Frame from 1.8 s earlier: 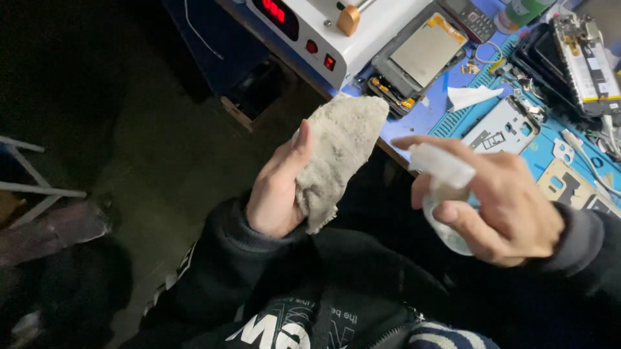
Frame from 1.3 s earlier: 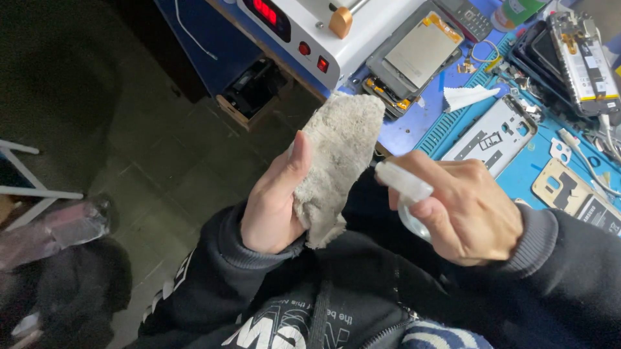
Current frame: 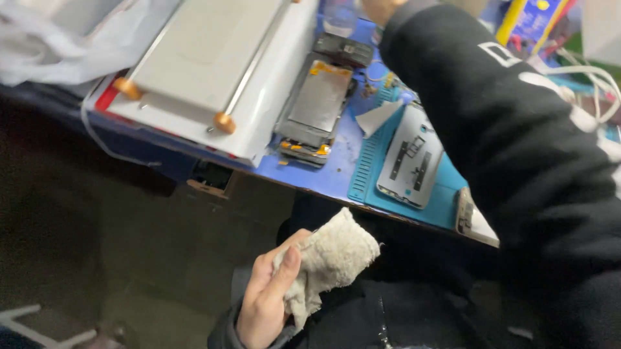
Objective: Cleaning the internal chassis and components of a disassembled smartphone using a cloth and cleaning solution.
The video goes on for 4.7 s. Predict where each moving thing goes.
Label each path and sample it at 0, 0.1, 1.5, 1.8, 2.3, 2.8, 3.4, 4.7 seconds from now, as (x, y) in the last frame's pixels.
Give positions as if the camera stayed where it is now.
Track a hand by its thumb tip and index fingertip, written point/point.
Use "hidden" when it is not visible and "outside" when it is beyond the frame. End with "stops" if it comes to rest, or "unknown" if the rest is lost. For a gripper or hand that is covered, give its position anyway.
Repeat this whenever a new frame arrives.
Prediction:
off-white cleaning rag: (328, 260) (331, 261) (334, 253) (335, 259) (339, 250) (361, 268) (536, 312) outside
clear spray bottle: (334, 21) (333, 7) (337, 3) (333, 9) (348, 17) stops
left hand: (294, 246)/(330, 246) (299, 244)/(338, 244) (298, 245)/(316, 240) (300, 252)/(311, 250) (304, 241)/(315, 236) (329, 253)/(347, 243) (517, 255)/(527, 222) (543, 283)/(571, 260)

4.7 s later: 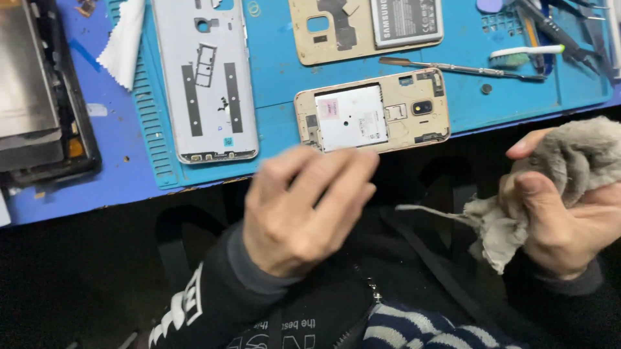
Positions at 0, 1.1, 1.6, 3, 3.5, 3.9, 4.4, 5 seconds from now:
off-white cleaning rag: (553, 179) (525, 167) (444, 127) (362, 137) (373, 130) (340, 139) (423, 102) (363, 90)
gold smartphone chassis: (372, 114) (378, 183) (361, 173) (369, 191) (374, 191) (372, 191) (368, 188) (374, 184)
left hand: (361, 181)/(365, 150) (395, 242)/(428, 220) (352, 192)/(371, 168) (346, 199)/(360, 170) (348, 198)/(364, 167) (348, 197)/(362, 166) (344, 191)/(358, 168) (343, 192)/(357, 166)
right hand: (528, 163)/(534, 154) (541, 135)/(524, 124) (451, 127)/(423, 111) (402, 139)/(362, 123) (397, 135)/(355, 119) (375, 140)/(342, 126) (414, 131)/(408, 108) (375, 103)/(360, 88)

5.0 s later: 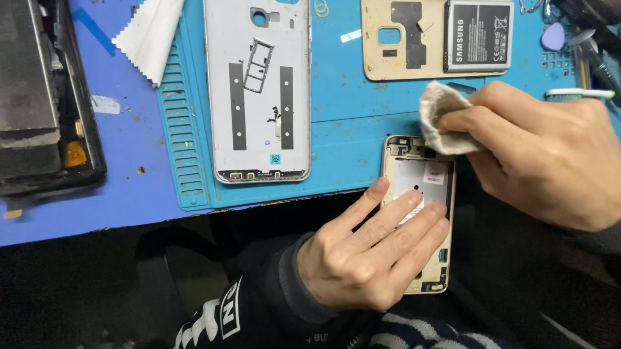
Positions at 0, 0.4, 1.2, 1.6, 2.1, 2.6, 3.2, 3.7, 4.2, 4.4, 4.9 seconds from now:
off-white cleaning rag: (448, 120) (435, 113) (415, 108) (379, 135) (395, 115) (401, 115) (408, 115) (455, 116) (436, 121) (410, 122) (481, 148)
gold smartphone chassis: (417, 213) (421, 215) (430, 219) (428, 225) (427, 220) (428, 226) (414, 216) (415, 212) (410, 216) (415, 218) (416, 215)
left hand: (417, 245)/(440, 218) (416, 246)/(441, 220) (423, 243)/(446, 220) (426, 247)/(441, 231) (426, 249)/(441, 233) (422, 254)/(446, 233) (415, 245)/(437, 221) stops
right hand: (457, 137)/(448, 118) (439, 133)/(432, 111) (438, 140)/(422, 113) (426, 150)/(399, 133) (419, 149)/(394, 126) (423, 150)/(399, 126) (437, 146)/(421, 122) (459, 143)/(449, 123) (453, 150)/(445, 131) (435, 151)/(428, 131) (462, 158)/(481, 154)

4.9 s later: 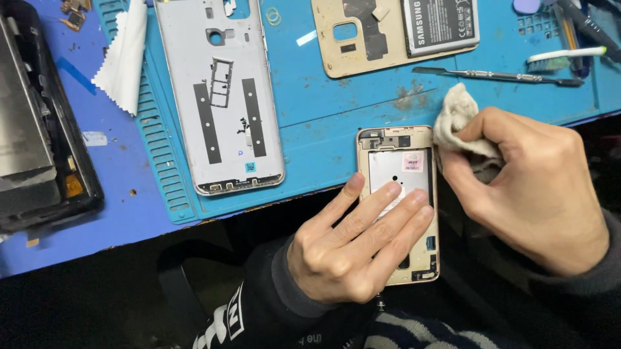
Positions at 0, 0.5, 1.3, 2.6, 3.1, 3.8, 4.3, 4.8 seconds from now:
off-white cleaning rag: (463, 128) (452, 102) (339, 141) (369, 107) (403, 103) (462, 117) (536, 130) (521, 120)
gold smartphone chassis: (398, 206) (401, 208) (395, 210) (399, 222) (411, 210) (380, 215) (462, 209) (417, 184)
left hand: (398, 229)/(422, 206) (398, 232)/(422, 208) (390, 239)/(416, 215) (400, 245)/(421, 224) (398, 235)/(431, 232) (401, 251)/(426, 232) (435, 238)/(477, 225) (442, 218)/(462, 183)
right hand: (444, 141)/(464, 134) (445, 131)/(451, 110) (395, 139)/(345, 129) (393, 146)/(377, 117) (411, 148)/(402, 114) (441, 166)/(461, 132) (503, 166)/(528, 146) (495, 147)/(510, 129)

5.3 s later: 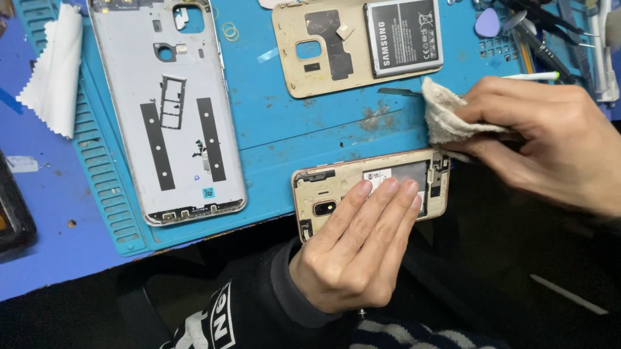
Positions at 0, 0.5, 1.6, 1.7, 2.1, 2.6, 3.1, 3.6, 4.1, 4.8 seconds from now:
off-white cleaning rag: (451, 116) (389, 126) (416, 127) (392, 135) (412, 137) (358, 127) (344, 130) (341, 130) (378, 140) (335, 145)
left hand: (395, 227)/(412, 191) (395, 229)/(413, 194) (394, 225)/(411, 192) (396, 227)/(411, 194) (396, 225)/(408, 196) (396, 230)/(406, 195) (394, 232)/(405, 199) (393, 235)/(401, 204) (396, 230)/(402, 199) (397, 234)/(401, 208)
right hand: (457, 145)/(454, 124) (422, 150)/(407, 132) (447, 144)/(431, 129) (421, 153)/(404, 143) (438, 155)/(420, 140) (376, 154)/(373, 136) (365, 155)/(356, 136) (357, 153)/(345, 133) (389, 155)/(382, 145) (366, 161)/(350, 155)

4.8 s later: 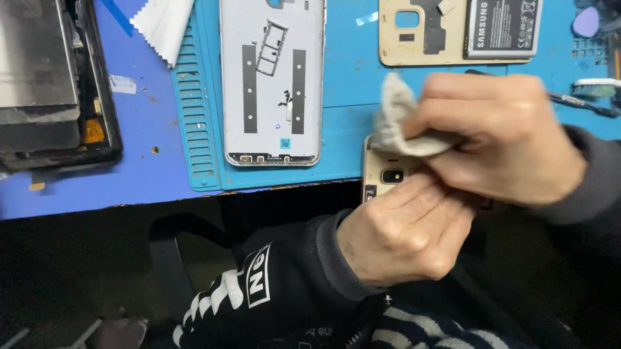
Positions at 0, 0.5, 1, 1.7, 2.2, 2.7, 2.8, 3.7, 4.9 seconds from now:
off-white cleaning rag: (403, 121) (485, 126) (445, 126) (600, 159) (524, 174) (485, 118) (498, 138) (465, 99) (488, 92)
gold smartphone chassis: (432, 174) (437, 179) (436, 178) (453, 186) (445, 210) (435, 201) (436, 206) (449, 209) (447, 204)
left hand: (455, 216)/(465, 190) (463, 212)/(479, 184) (461, 215)/(481, 188) (497, 222)/(517, 193) (451, 269)/(443, 262) (432, 244)/(452, 232) (432, 246)/(454, 236) (443, 252)/(459, 251) (441, 249)/(454, 245)
right hand: (429, 142)/(418, 132) (494, 147)/(485, 133) (460, 151)/(458, 135) outside/(582, 154) (507, 160)/(512, 147) (470, 133)/(488, 123) (476, 144)/(494, 138) (474, 138)/(468, 113) (481, 131)/(486, 105)

